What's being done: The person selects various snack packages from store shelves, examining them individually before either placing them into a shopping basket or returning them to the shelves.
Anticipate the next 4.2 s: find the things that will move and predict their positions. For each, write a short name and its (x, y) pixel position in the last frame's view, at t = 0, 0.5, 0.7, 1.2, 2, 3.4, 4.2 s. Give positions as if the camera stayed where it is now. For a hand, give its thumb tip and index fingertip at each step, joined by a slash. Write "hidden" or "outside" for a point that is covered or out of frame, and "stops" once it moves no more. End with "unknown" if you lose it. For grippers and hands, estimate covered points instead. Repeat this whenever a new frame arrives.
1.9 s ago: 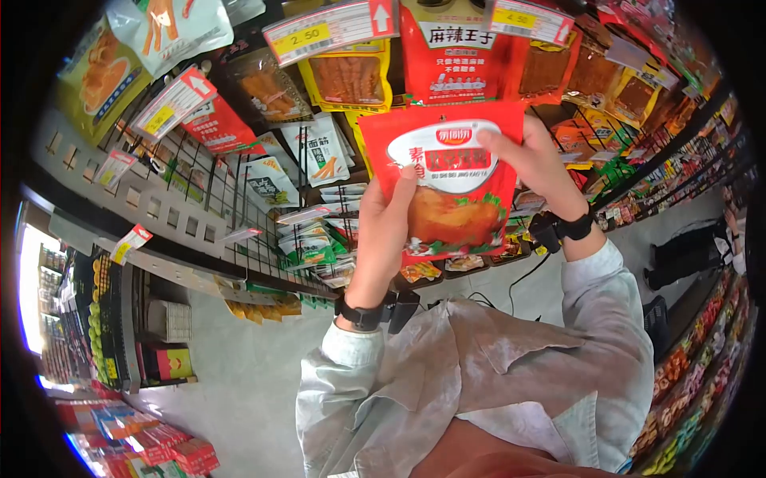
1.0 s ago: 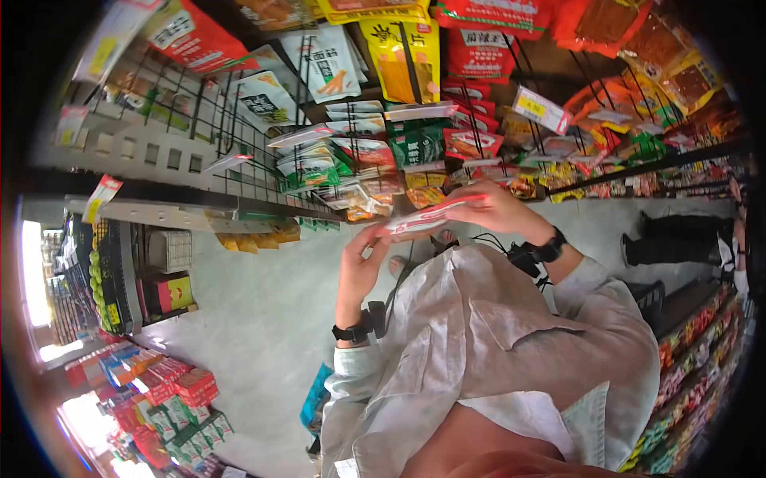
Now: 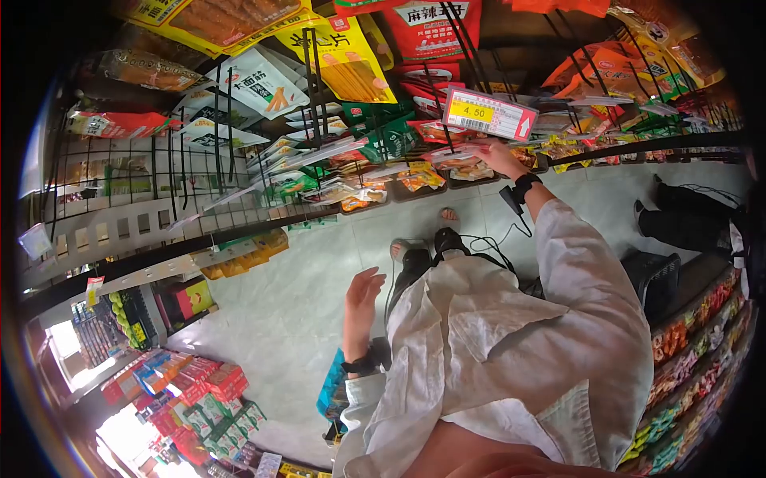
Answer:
red snack packet with white oval label: (455, 155) (438, 140) (430, 137) (440, 132) stops
red snack packet with gold crown top: hidden hidden hidden hidden hidden (548, 330) (578, 344)
left hand: (376, 281)/(378, 270) (387, 275)/(388, 265) (386, 277)/(386, 266) (376, 277)/(381, 266) (377, 334)/(376, 334) (429, 383)/(422, 382) (455, 328)/(452, 321)
right hand: (473, 150)/(471, 144) (464, 141)/(465, 141) (462, 138)/(463, 136) (508, 255)/(510, 257) (503, 374)/(500, 373) (544, 340)/(545, 340) (567, 377)/(572, 371)

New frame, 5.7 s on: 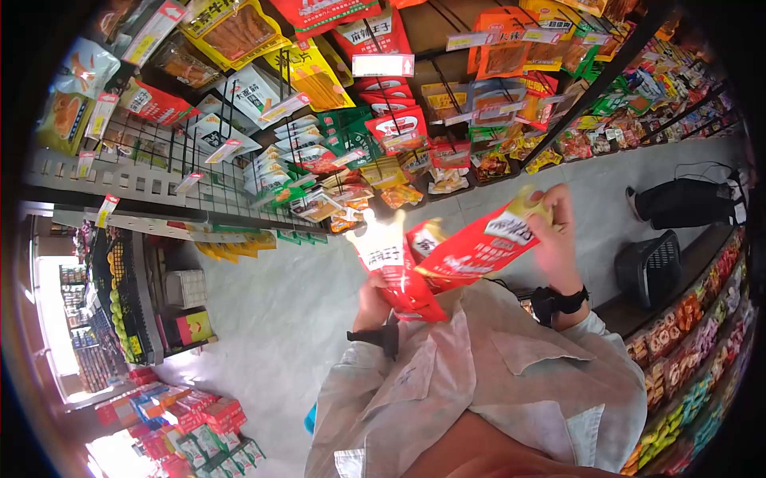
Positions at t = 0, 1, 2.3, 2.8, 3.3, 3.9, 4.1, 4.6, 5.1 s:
red snack packet with gold crown top: (488, 243) (405, 130) (347, 3) outside (328, 12) stops
red snack packet with gold crown top: (390, 265) (355, 254) (352, 116) (362, 127) (337, 203) (375, 198) (420, 200) (482, 208) (466, 195)
red snack packet with gold crown top: (425, 245) (349, 318) (363, 176) (380, 197) (379, 234) (417, 195) (463, 194) (531, 241) (493, 269)
left hand: (383, 281)/(394, 260) (345, 191)/(369, 170) (320, 63)/(328, 55) (321, 78)/(319, 69) (292, 176)/(319, 168) (339, 202)/(365, 194) (383, 195)/(399, 190) (461, 199)/(477, 203) (463, 210)/(482, 211)
right hand: (529, 218)/(535, 185) (386, 66)/(393, 73) outside outside (307, 22)/outside (390, 195)/(392, 176) (444, 185)/(445, 171) (548, 149)/(514, 162) (483, 158)/(471, 144)

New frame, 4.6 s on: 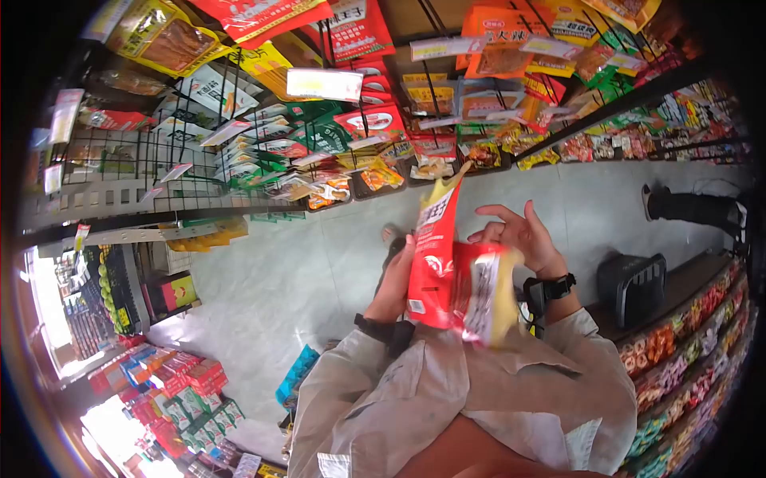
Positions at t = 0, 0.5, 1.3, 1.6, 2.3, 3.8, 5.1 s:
red snack packet with gold crown top: (436, 249) (422, 235) (337, 141) (304, 70) (261, 25) outside hidden
red snack packet with gold crown top: (482, 293) (436, 316) (275, 328) (254, 281) (267, 204) (233, 273) (399, 233)
left hand: (413, 239)/(434, 239) (414, 248)/(436, 251) (266, 226)/(291, 228) (238, 165)/(272, 181) (236, 89)/(272, 85) (209, 170)/(246, 167) (423, 244)/(451, 263)
right hand: (523, 201)/(479, 208) (438, 207)/(429, 182) (273, 148)/(288, 105) outside unknown

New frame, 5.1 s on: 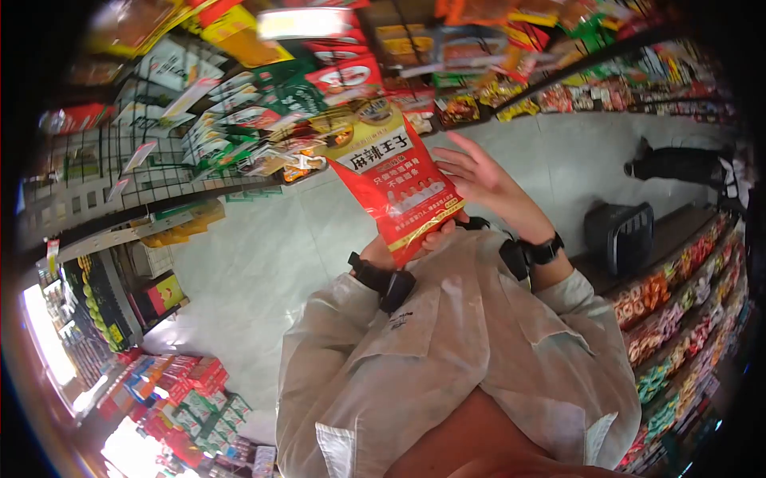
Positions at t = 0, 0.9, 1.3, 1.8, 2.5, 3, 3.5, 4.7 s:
red snack packet with gold crown top: (395, 182) (482, 165) (348, 88) outside outside outside outside outside
left hand: (422, 191)/(455, 210) (447, 212)/(443, 194) (300, 167)/(293, 144) (163, 76)/(160, 65) (188, 32)/(179, 27) (173, 40)/(159, 28) (195, 160)/(182, 134) (462, 303)/(466, 289)
right hand: (459, 185)/(457, 135) (526, 169)/(514, 134) (308, 2)/outside unknown

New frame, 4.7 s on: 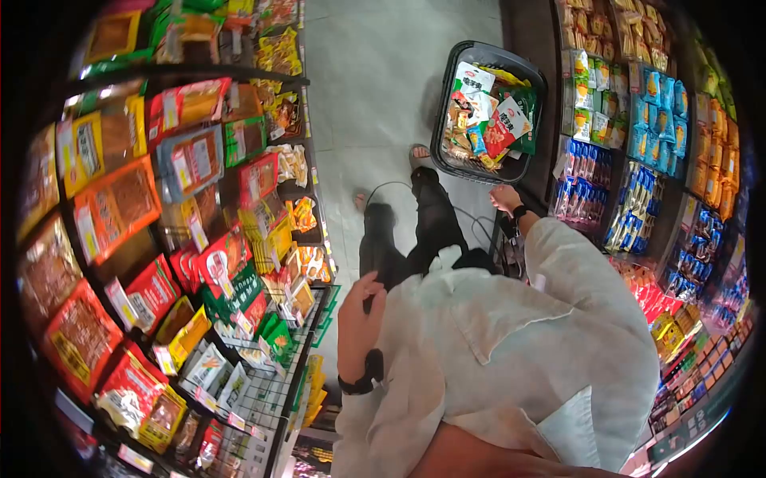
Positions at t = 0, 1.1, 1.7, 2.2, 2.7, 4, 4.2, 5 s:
dark green snack pouch: (522, 114) (512, 108) (441, 81) (282, 339) (286, 369) (259, 294) (253, 304) (238, 307)
red and white konjac snack pouch: (505, 127) (499, 121) (437, 137) (337, 357) (345, 372) (322, 382) (315, 379) (294, 375)
left hand: (380, 292)/(373, 274) (417, 241)/(408, 228) (388, 284)/(370, 264) (328, 374)/(324, 357) (336, 384)/(336, 366) (326, 393)/(326, 380) (320, 390)/(321, 377) (302, 387)/(303, 375)
right hand: (487, 199)/(488, 200) (507, 132)/(511, 132) (471, 144)/(475, 142) (343, 347)/(339, 331) (307, 358)/(320, 352) (246, 293)/(249, 286) (244, 302)/(246, 296) (226, 304)/(228, 294)

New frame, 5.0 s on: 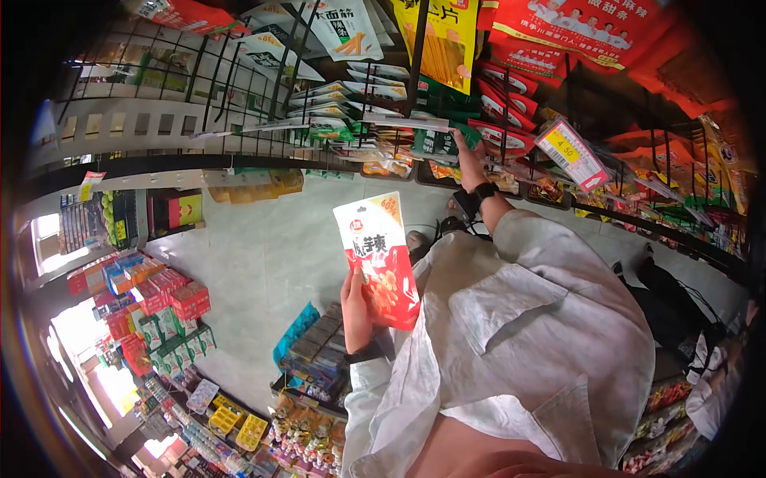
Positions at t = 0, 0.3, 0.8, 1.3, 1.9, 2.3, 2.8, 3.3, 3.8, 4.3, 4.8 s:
red and white konjac snack pouch: (378, 261) (361, 256) (352, 262) (374, 283) (354, 231) (361, 181) (365, 161) (374, 147) (391, 131) stops
left hand: (357, 270)/(367, 262) (335, 273)/(346, 262) (333, 292)/(341, 281) (343, 302)/(352, 295) (335, 233)/(342, 234) (344, 182)/(345, 186) (347, 161)/(351, 164) (352, 148)/(358, 150) (362, 147)/(365, 152) (368, 281)/(368, 278) (407, 313)/(405, 310)
right hand: (459, 134)/(462, 133) (447, 169)/(449, 169) (379, 281)/(374, 265) (380, 302)/(382, 284) (503, 256)/(504, 249) (518, 303)/(516, 300) (492, 314)/(492, 312) (496, 308)/(495, 305) (479, 331)/(476, 328) (507, 340)/(504, 337) (480, 378)/(478, 376)

